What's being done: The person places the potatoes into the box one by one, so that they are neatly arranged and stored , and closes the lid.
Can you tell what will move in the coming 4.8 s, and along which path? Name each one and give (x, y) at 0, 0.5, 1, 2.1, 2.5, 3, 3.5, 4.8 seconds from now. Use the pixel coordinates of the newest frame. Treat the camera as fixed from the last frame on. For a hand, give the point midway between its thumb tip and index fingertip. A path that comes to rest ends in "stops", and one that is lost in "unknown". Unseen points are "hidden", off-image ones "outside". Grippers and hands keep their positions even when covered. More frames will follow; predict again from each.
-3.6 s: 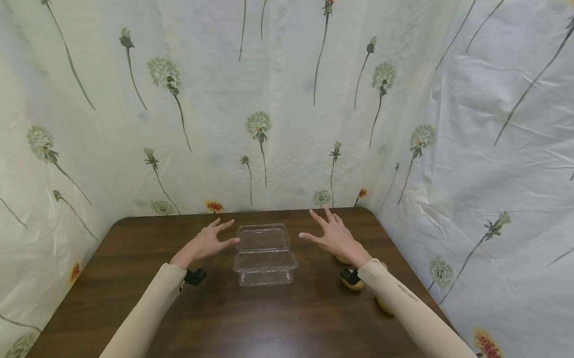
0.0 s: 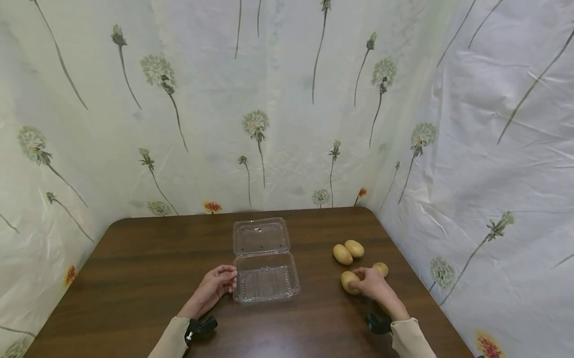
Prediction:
oval yellow potato: (351, 282) (350, 283) (346, 282) (336, 268) (330, 261) (322, 256) (309, 250) (282, 245)
right hand: (360, 275) (359, 276) (356, 276) (348, 265) (342, 254) (332, 251) (319, 244) (293, 240)

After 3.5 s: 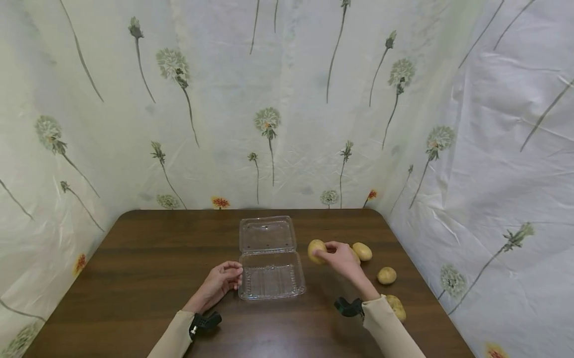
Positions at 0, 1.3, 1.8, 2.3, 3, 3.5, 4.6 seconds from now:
oval yellow potato: (317, 252) (291, 245) (279, 247) (269, 249) (257, 260) (253, 266) (252, 269)
right hand: (327, 246) (301, 240) (289, 242) (280, 243) (269, 256) (266, 261) (264, 264)

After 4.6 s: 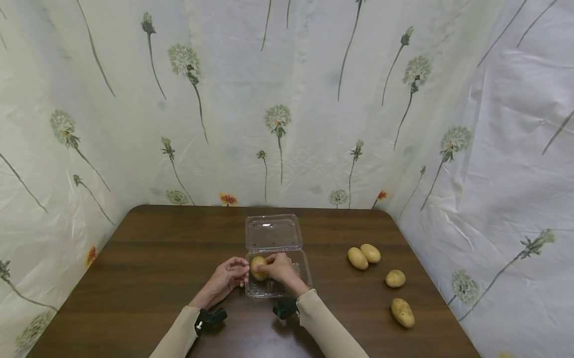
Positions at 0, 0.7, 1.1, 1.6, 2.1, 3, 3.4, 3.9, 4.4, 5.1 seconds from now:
right hand: (271, 263) (272, 264) (272, 264) (271, 265) (272, 264) (274, 261) (274, 258) (275, 255) (281, 255) (293, 254)

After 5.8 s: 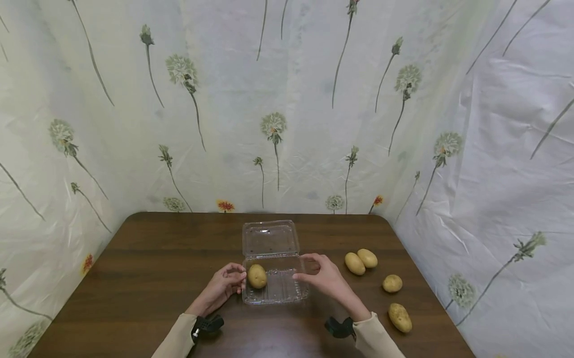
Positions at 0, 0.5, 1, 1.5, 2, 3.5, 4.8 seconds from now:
right hand: (308, 262) (319, 264) (332, 269) (350, 270) (373, 273) (406, 297) (403, 303)

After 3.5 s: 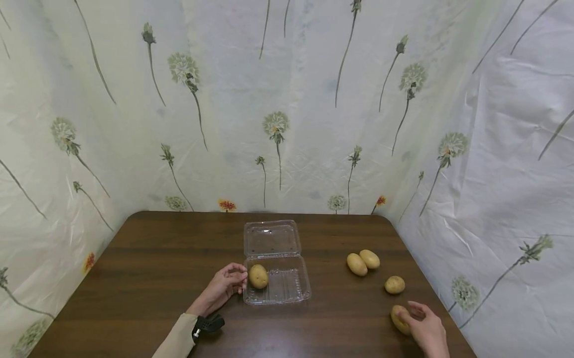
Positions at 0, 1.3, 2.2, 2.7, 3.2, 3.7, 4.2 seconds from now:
long speckled potato: (401, 318) (398, 316) (386, 303) (379, 294) (371, 284) (357, 273) (337, 264)
right hand: (409, 299) (406, 305) (394, 292) (387, 285) (378, 276) (365, 265) (346, 257)

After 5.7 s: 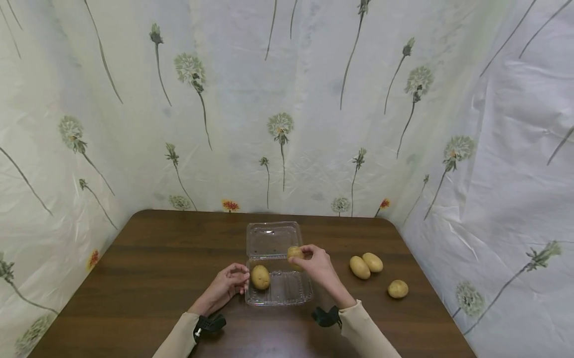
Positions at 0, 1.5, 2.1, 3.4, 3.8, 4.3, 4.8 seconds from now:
long speckled potato: (296, 258) (280, 264) (278, 270) (277, 276) stops
right hand: (305, 251) (290, 259) (289, 265) stops

